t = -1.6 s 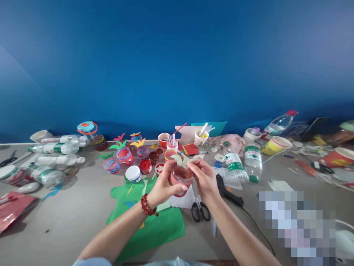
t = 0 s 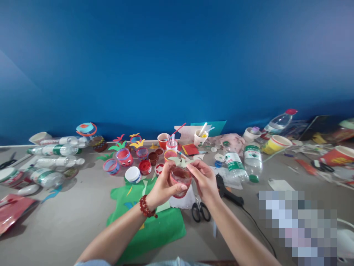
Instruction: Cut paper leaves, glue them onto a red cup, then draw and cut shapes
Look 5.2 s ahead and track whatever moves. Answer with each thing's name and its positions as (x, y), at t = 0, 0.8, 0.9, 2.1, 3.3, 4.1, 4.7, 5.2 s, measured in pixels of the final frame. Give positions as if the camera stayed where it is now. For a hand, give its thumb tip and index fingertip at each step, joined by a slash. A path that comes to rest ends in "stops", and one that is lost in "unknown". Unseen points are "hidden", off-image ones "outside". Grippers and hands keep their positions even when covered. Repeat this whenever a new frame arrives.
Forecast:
left hand: (186, 186)/(177, 165) (186, 186)/(177, 166) (185, 186)/(177, 166) (185, 185)/(176, 167) (184, 183)/(175, 165) (185, 182)/(179, 165) (182, 180)/(176, 162) (181, 181)/(176, 162)

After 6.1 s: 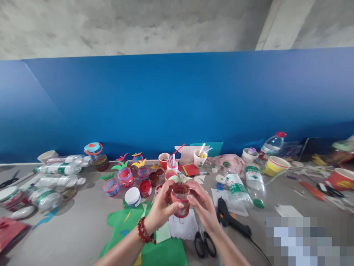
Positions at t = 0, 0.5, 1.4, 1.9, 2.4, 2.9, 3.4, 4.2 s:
red plastic cup with pale green paper leaves: (180, 199) (179, 199) (177, 195) (177, 197) (178, 197) (179, 194) (178, 206) (178, 211)
left hand: (182, 204)/(177, 183) (182, 203)/(176, 184) (181, 200)/(177, 181) (180, 200)/(177, 181) (179, 199)/(176, 181) (181, 200)/(177, 181) (182, 215)/(179, 191) (176, 199)/(177, 195)
right hand: (189, 195)/(186, 186) (187, 196)/(185, 186) (184, 196)/(182, 182) (184, 197)/(183, 185) (184, 197)/(183, 185) (185, 195)/(185, 182) (185, 208)/(180, 190) (183, 200)/(182, 197)

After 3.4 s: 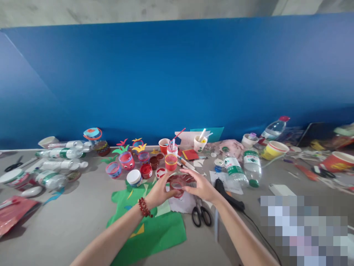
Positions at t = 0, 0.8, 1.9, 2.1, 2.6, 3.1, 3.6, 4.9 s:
left hand: (181, 192)/(179, 172) (176, 179)/(177, 176) (175, 181)/(175, 180) (175, 181)/(176, 179) (175, 182)/(177, 183) (176, 180)/(176, 181) (176, 180)/(177, 180) (173, 179)/(175, 178)
right hand: (184, 186)/(180, 170) (182, 180)/(181, 177) stops

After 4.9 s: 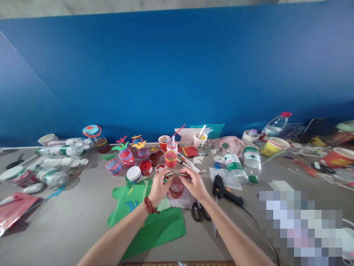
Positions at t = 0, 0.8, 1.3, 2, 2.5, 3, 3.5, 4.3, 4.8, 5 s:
red plastic cup with pale green paper leaves: (176, 187) (177, 187) (177, 188) (177, 188) (177, 188) (177, 188) (178, 188) (171, 177) (169, 180) (168, 181)
left hand: (172, 175)/(174, 175) (174, 175)/(174, 175) (175, 175)/(177, 176) (175, 174)/(175, 177) (175, 175)/(173, 180) (175, 175)/(174, 180) (175, 175)/(174, 180) (172, 183)/(172, 168) (169, 186)/(169, 172) (168, 185)/(168, 172)
right hand: (182, 176)/(181, 175) (180, 176)/(180, 174) (180, 175)/(179, 174) (180, 175)/(179, 174) (181, 175)/(179, 175) (181, 175)/(180, 175) (180, 175)/(179, 175) (187, 186)/(179, 182) (179, 188)/(174, 183) (179, 188)/(174, 181)

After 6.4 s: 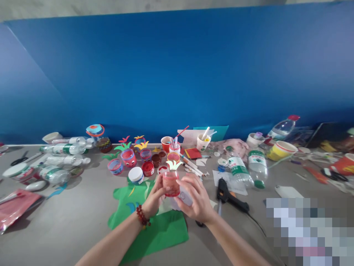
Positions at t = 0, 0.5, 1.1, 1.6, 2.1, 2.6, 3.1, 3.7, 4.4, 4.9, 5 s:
red plastic cup with pale green paper leaves: (171, 183) (172, 185) (173, 186) (171, 185) (173, 187) (174, 187) (174, 186) (173, 183) (173, 172) (171, 186) (169, 188)
left hand: (169, 188)/(170, 174) (170, 191)/(167, 171) (171, 201)/(171, 173) (170, 197)/(169, 172) (172, 201)/(169, 172) (172, 201)/(168, 173) (172, 198)/(169, 172) (169, 194)/(174, 180) (173, 206)/(165, 182) (161, 180)/(163, 174) (164, 180)/(165, 176)
right hand: (179, 197)/(177, 182) (178, 195)/(177, 176) (178, 196)/(181, 172) (181, 201)/(174, 194) (185, 192)/(182, 184) (188, 188)/(185, 187) (187, 190)/(185, 186) (184, 188)/(179, 185) (182, 179)/(178, 181) (181, 189)/(176, 192) (179, 190)/(175, 194)

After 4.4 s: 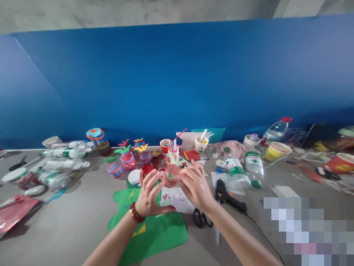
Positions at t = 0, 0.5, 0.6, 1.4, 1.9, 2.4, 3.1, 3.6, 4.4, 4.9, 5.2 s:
red plastic cup with pale green paper leaves: (172, 173) (170, 187) (169, 189) (168, 191) (167, 192) (168, 194) (169, 196) stops
left hand: (173, 206)/(165, 182) (161, 181)/(163, 175) (164, 181)/(164, 177) (165, 182)/(166, 180) (164, 183)/(165, 180) (164, 183)/(164, 183) (165, 184)/(167, 179) (167, 183)/(166, 178) (167, 185)/(167, 176) (167, 192)/(170, 187) (167, 194)/(167, 186)
right hand: (182, 180)/(177, 181) (180, 189)/(176, 193) (179, 190)/(175, 194) (176, 193)/(172, 197) (176, 195)/(171, 198) (176, 194)/(172, 198) (177, 195)/(173, 198) (178, 195)/(173, 198) (182, 194)/(176, 198) (183, 197)/(177, 200) (183, 198)/(178, 201)

